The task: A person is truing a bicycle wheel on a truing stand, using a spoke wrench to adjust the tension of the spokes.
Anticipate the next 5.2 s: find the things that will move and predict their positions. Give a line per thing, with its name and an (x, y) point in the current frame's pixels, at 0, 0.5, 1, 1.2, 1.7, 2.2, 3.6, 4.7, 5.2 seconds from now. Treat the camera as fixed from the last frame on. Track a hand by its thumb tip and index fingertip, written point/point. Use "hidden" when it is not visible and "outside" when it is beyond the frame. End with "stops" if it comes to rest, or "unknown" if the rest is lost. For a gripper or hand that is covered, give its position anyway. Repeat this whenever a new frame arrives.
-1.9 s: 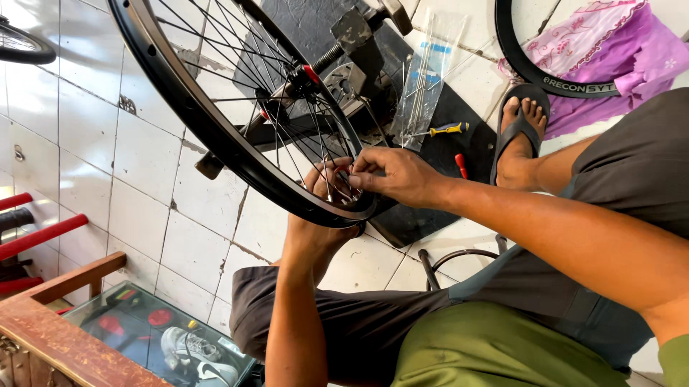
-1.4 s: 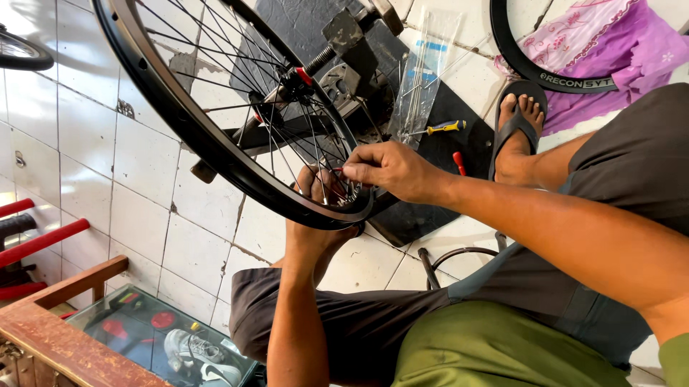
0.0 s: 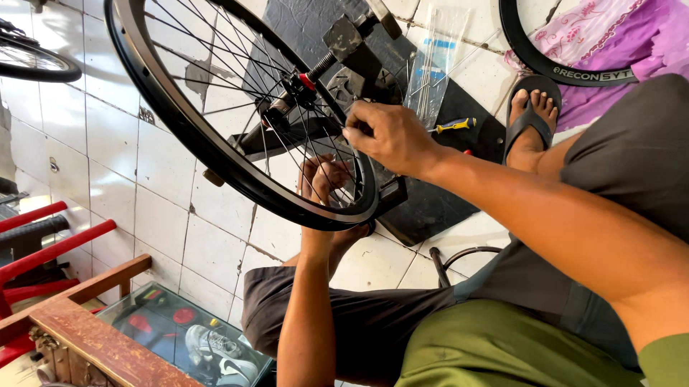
left hand: (328, 170)/(328, 160) (307, 162)/(326, 158) (374, 205)/(333, 167) (367, 214)/(352, 181) (366, 204)/(358, 181) (361, 192)/(361, 182) (356, 196)/(349, 195) (344, 182)/(337, 181) (333, 168)/(334, 160)
right hand: (347, 128)/(354, 132) (349, 165)/(353, 170) (346, 174)/(344, 176) (347, 171)/(347, 176) (348, 172)/(353, 179) (347, 171)/(350, 181) (331, 169)/(334, 167) (354, 175)/(345, 170) (349, 166)/(350, 169)

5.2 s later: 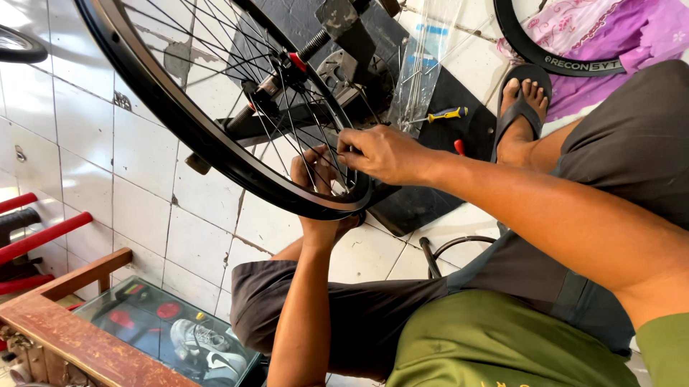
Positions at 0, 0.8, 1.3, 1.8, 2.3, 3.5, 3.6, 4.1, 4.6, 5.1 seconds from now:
black spoked bicycle wheel: (253, 77) (260, 83) (258, 86) (263, 81) (271, 76) (266, 83) (269, 82) (271, 82) (259, 77) (255, 83)
left hand: (323, 155)/(324, 147) (333, 135)/(340, 143) (344, 129)/(350, 138) (329, 134)/(336, 132) (358, 153)/(362, 151) (371, 185)/(359, 167) (367, 177)/(362, 170) (360, 167)/(360, 173) (345, 199)/(323, 175) (369, 210)/(351, 185)

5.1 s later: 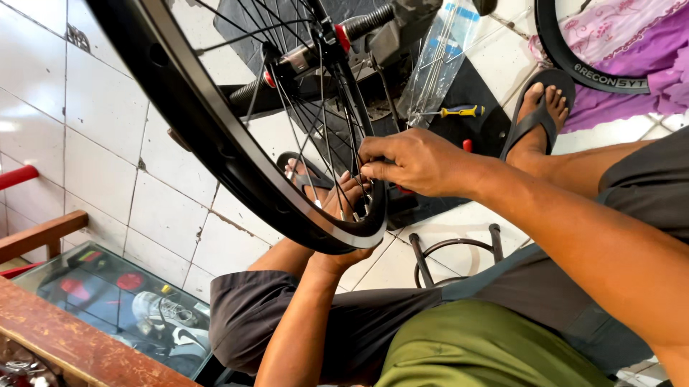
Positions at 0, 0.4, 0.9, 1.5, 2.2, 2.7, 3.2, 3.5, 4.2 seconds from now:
black spoked bicycle wheel: (285, 62) (286, 62) (289, 65) (299, 76) (284, 62) (284, 83) (293, 159) stops
loose metal spoke: hidden hidden hidden hidden hidden hidden hidden (475, 314) (465, 326)
left hand: (387, 219)/(369, 189) (376, 203)/(365, 175) (362, 189)/(361, 161) (379, 199)/(374, 180) (399, 199)/(383, 173) (407, 219)/(384, 200) (386, 226)/(377, 219) (429, 287)/(424, 279) (399, 301)/(415, 292)
right hand: (370, 165)/(348, 149) (364, 160)/(360, 169) (364, 160)/(365, 156) (437, 170)/(440, 171) (404, 161)/(413, 158) (426, 154)/(430, 151) (462, 175)/(466, 181) (430, 245)/(432, 256) (435, 309)/(440, 311)

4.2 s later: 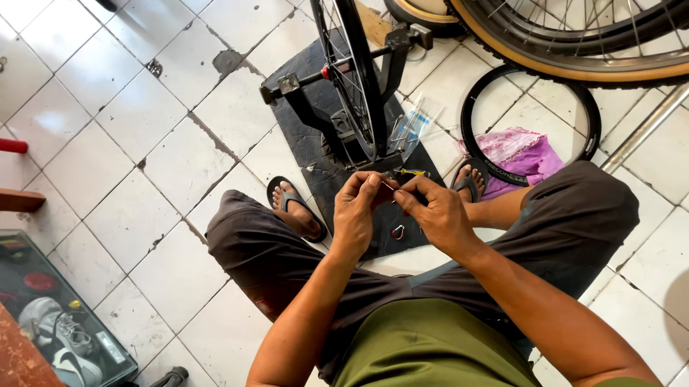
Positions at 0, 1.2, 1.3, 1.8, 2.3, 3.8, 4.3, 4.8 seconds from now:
black spoked bicycle wheel: (348, 67) (348, 67) (348, 67) (344, 59) (347, 62) (365, 63) (357, 60) (347, 60)
loose metal spoke: (415, 206) (423, 214) (424, 220) (443, 193) (440, 177) outside outside outside
left hand: (376, 174)/(385, 179) (387, 168)/(395, 172) (391, 164)/(400, 168) (386, 103)/(375, 95) (344, 93)/(353, 87) outside outside outside
right hand: (397, 190)/(399, 199) (393, 188)/(399, 199) (393, 179)/(395, 199) (433, 150)/(426, 161) (423, 137)/(417, 121) outside outside outside

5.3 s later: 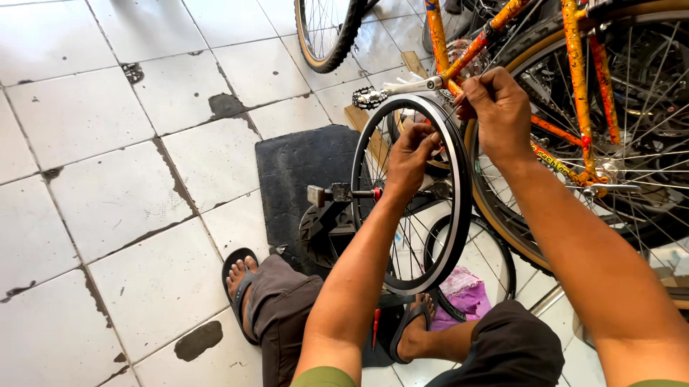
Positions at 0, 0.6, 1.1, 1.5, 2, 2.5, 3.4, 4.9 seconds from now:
black spoked bicycle wheel: (411, 193) (411, 193) (412, 193) (413, 196) (417, 196) (417, 197) (418, 196) (425, 192)
loose metal spoke: (497, 59) (500, 60) (520, 56) (510, 57) (510, 76) (516, 79) (514, 83) (487, 181)
right hand: (466, 80)/(470, 93) (466, 84)/(467, 98) (488, 83)/(484, 90) (479, 83)/(482, 92) (490, 87)/(482, 91) (481, 89)/(499, 96) (485, 97)/(491, 97) (482, 184)/(474, 181)

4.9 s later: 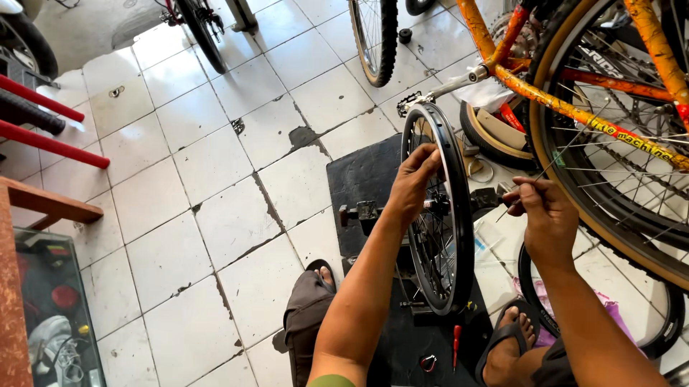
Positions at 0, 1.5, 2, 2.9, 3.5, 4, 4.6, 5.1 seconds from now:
black spoked bicycle wheel: (437, 206) (439, 212) (457, 211) (413, 202) (428, 200) (432, 196) (416, 192) (401, 187)
small red spoke wrench: (427, 363) (427, 363) (427, 363) hidden hidden (467, 267) (451, 262) (448, 261)
loose metal spoke: (533, 183) (602, 175) (512, 289) hidden hidden hidden hidden hidden
left hand: (439, 155)/(447, 160) (448, 167)/(460, 175) (456, 202)/(458, 194) (423, 307)/(425, 290) (440, 305)/(432, 290) (442, 298)/(433, 285) (431, 301)/(421, 289) (425, 306)/(421, 294)
right hand: (526, 187)/(516, 184) (568, 203)/(556, 204) (507, 283)/(505, 290) (423, 362)/(422, 363) (472, 313)/(467, 316) (466, 268)/(470, 271) (438, 265)/(441, 256) (435, 266)/(436, 255)

